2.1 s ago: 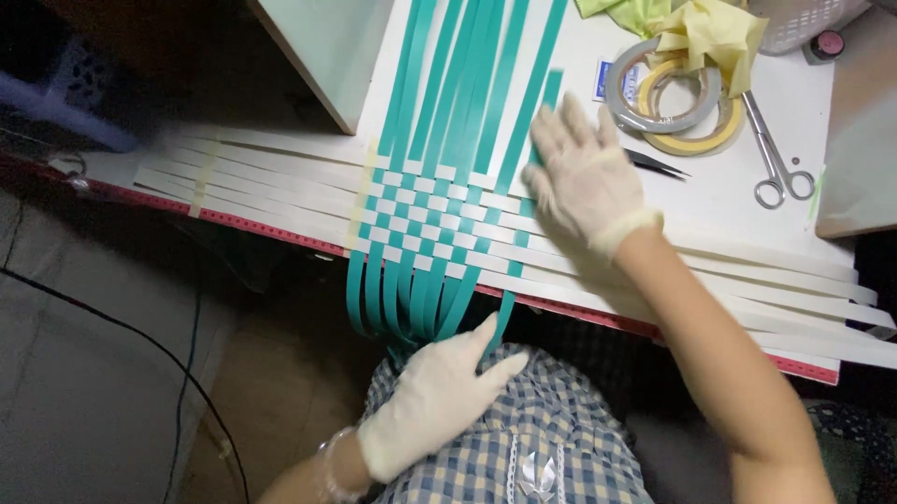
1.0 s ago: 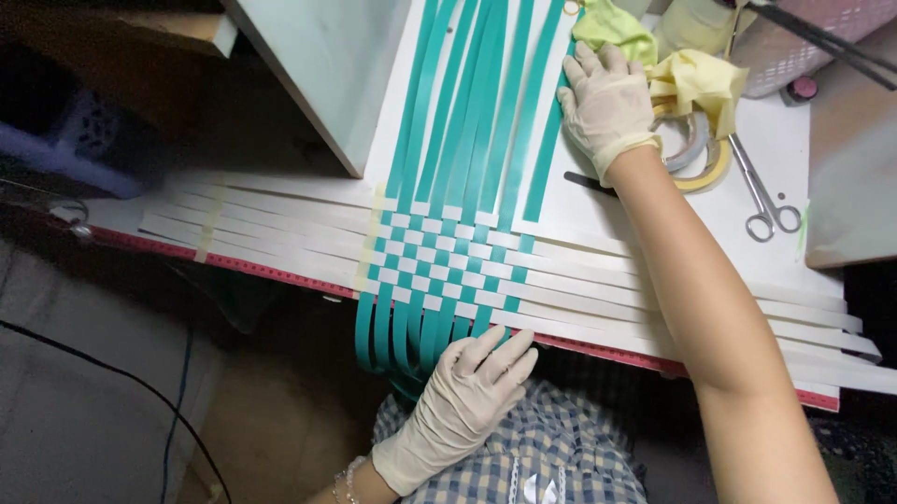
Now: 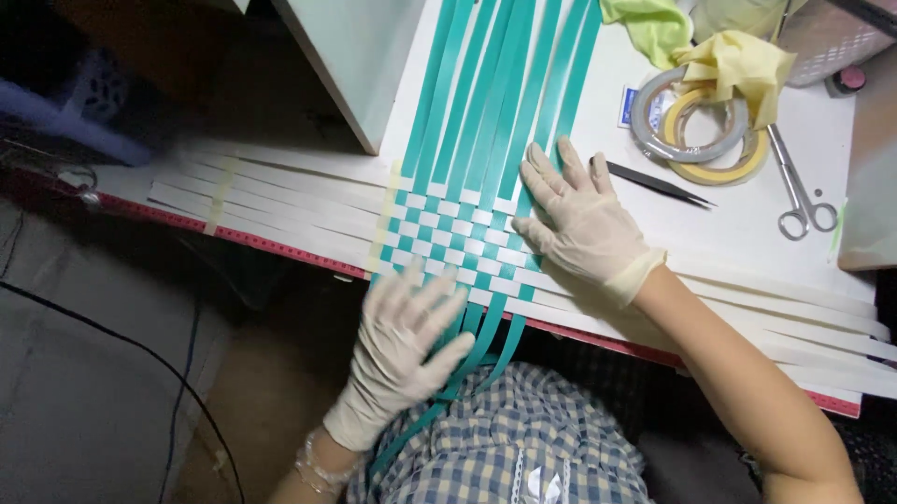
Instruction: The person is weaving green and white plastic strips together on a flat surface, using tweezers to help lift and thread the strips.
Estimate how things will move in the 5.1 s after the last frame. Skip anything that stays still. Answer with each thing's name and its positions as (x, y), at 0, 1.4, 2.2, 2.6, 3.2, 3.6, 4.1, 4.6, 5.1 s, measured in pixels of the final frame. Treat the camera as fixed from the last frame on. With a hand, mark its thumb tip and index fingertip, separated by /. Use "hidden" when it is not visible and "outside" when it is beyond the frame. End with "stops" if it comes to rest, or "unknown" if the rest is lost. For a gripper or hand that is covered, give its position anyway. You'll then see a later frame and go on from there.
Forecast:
green plastic strip: (534, 260) (537, 228) stops
left hand: (471, 339)/(467, 290) (479, 300)/(477, 187) (426, 252)/(406, 178) (436, 246)/(426, 170) (451, 243)/(437, 176) (456, 248)/(441, 178) (463, 250)/(446, 181) (532, 248)/(516, 168) (599, 139)/(586, 44)
right hand: (511, 228)/(522, 165) (459, 315)/(499, 192) (445, 297)/(496, 191) (406, 284)/(466, 177) (409, 287)/(464, 189) (411, 283)/(469, 188) (426, 281)/(470, 191) (513, 289)/(559, 212) (519, 292)/(567, 213)

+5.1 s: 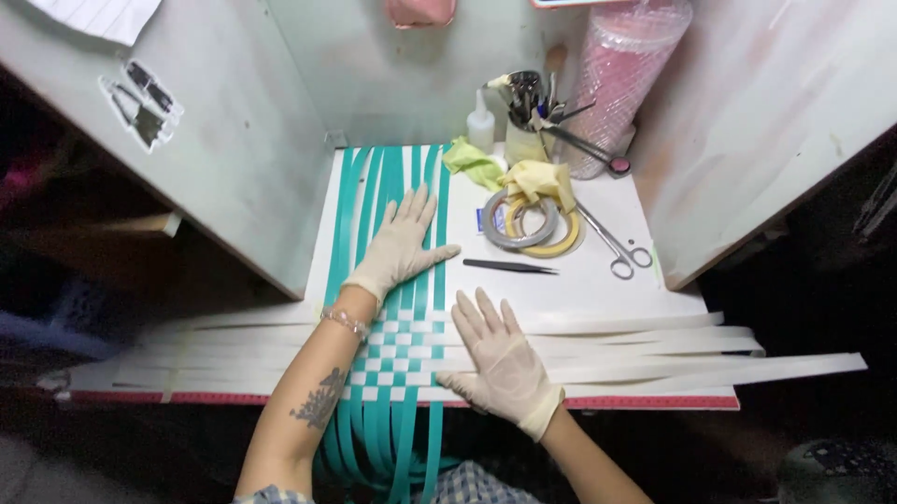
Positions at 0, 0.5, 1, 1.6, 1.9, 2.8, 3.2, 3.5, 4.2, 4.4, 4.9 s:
green plastic strip: (439, 328) (439, 328) (439, 328) (438, 325) (437, 325) (429, 346) (425, 335) stops
left hand: (461, 250)/(436, 193) (463, 241)/(455, 193) (469, 242)/(449, 198) (471, 241)/(446, 197) (473, 239)/(446, 197) (445, 419)/(441, 295) (442, 415)/(438, 297) (445, 400)/(432, 300) (448, 374)/(410, 306) (405, 366)/(349, 315) (404, 369)/(356, 311)
right hand: (435, 381)/(453, 308) (434, 376)/(453, 304) (436, 374)/(453, 302) (436, 370)/(451, 301) (434, 379)/(450, 307) (443, 360)/(451, 306) stops

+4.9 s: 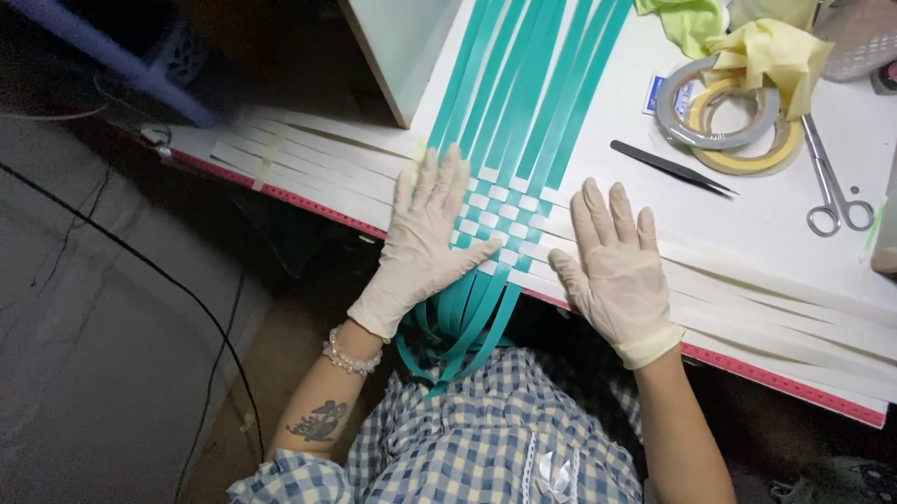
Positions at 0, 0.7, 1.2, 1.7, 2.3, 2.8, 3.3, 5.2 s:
green plastic strip: hidden hidden hidden hidden hidden hidden (226, 233) (556, 371)
left hand: (504, 246)/(468, 163) (518, 253)/(504, 169) (521, 251)/(504, 173) (520, 251)/(501, 174) (226, 236)/(232, 233) (271, 233)/(279, 237) (248, 250)/(249, 255) (517, 423)/(532, 359)
right hand: (547, 258)/(574, 198) (552, 255)/(569, 209) (515, 277)/(556, 211) (574, 298)/(618, 238) (563, 395)/(559, 377) (587, 391)/(580, 373) (589, 386)/(578, 368) (531, 407)/(502, 409)

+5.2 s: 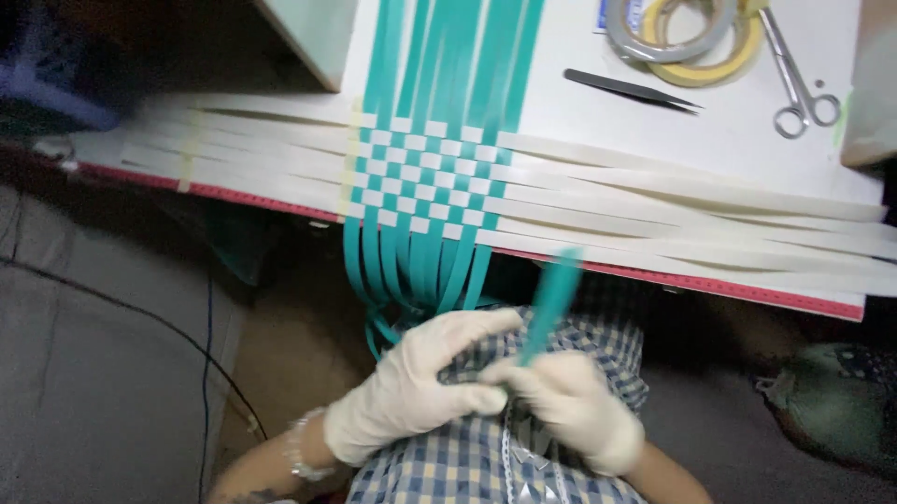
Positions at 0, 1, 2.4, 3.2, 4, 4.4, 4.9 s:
green plastic strip: (540, 329) (628, 305) (623, 273) (618, 311) (620, 312) (598, 295) (586, 280)
left hand: (505, 394)/(512, 322) (627, 317)/(625, 351) (627, 277)/(642, 301) (630, 262)/(650, 296) (637, 267)/(650, 296) (629, 329)/(594, 329) (595, 352)/(545, 297)
right hand: (520, 369)/(492, 375) (689, 259)/(685, 226) (687, 230)/(674, 205) (661, 219)/(667, 189) (667, 220)/(679, 190) (667, 217)/(679, 183) (684, 191)/(704, 156)

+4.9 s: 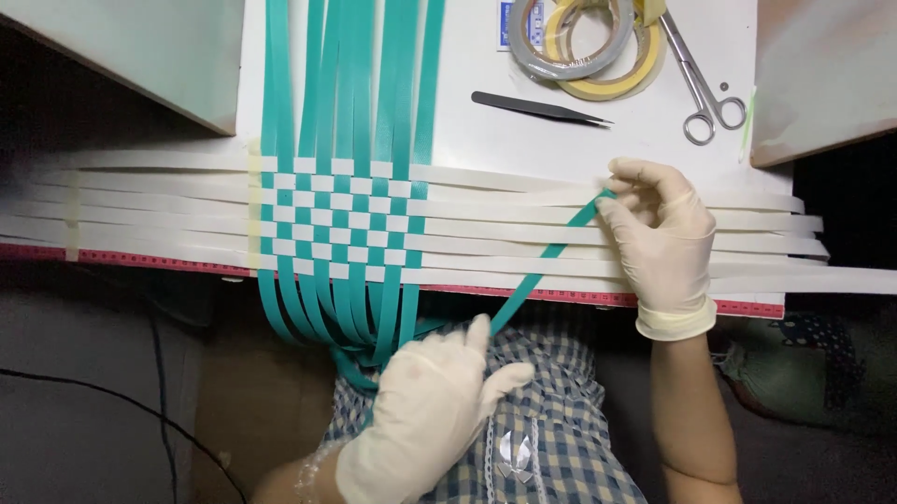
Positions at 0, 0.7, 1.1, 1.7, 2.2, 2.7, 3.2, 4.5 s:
green plastic strip: (516, 301) (576, 200) (540, 190) (525, 188) (523, 186) (529, 212) (525, 191) (456, 192)
white plastic strip: (455, 175) (452, 176) (458, 173) (455, 174) (454, 163) (447, 165) (446, 171) (412, 170)
left hand: (531, 376)/(479, 321) (564, 283)/(575, 223) (562, 275)/(551, 204) (558, 282)/(531, 208) (568, 278)/(524, 198) (553, 237)/(507, 184) (530, 247)/(515, 204) (439, 347)/(421, 332)
right hand: (603, 200)/(617, 165) (591, 198)/(589, 178) (616, 187)/(622, 158) (591, 177)/(618, 133) (594, 160)/(617, 128) (547, 190)/(526, 173) (548, 196)/(530, 173) outside

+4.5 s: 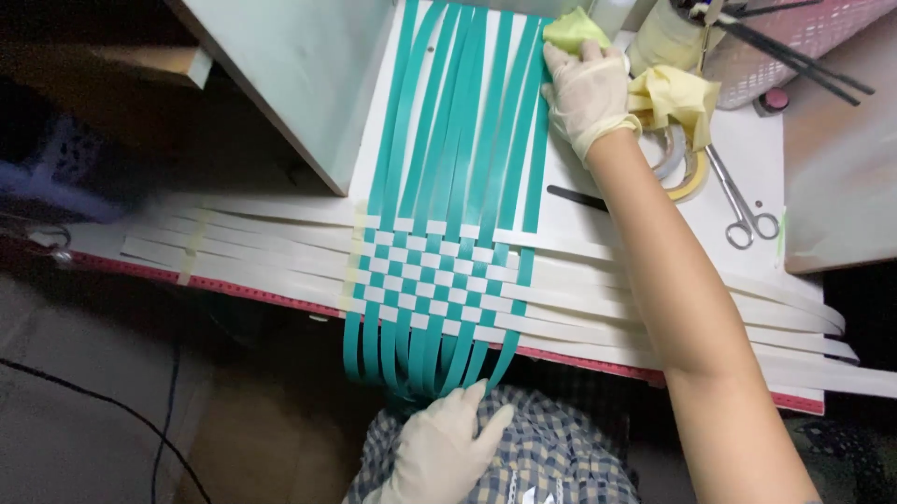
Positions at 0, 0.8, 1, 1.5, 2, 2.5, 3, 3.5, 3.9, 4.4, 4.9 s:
green plastic strip: (526, 266) (511, 302) (513, 304) (510, 312) (509, 311) (509, 311) (510, 314) (513, 315) (518, 313) (518, 301) (518, 301)
left hand: (503, 408)/(482, 392) (507, 373)/(516, 405) (507, 370)/(516, 404) (499, 366)/(508, 395) (492, 406)/(463, 437) (494, 404)/(466, 444) (489, 402)/(470, 455) (488, 399)/(467, 429) (527, 372)/(518, 286) (525, 368)/(521, 282) (527, 363)/(520, 275)
right hand: (545, 90)/(549, 48) (501, 332)/(513, 250) (501, 329)/(517, 251) (499, 352)/(519, 252) (495, 353)/(516, 251) (499, 366)/(519, 249) (498, 368)/(520, 261) (496, 367)/(519, 259) (496, 374)/(536, 251) (561, 306)/(582, 257) (544, 275)/(543, 268)

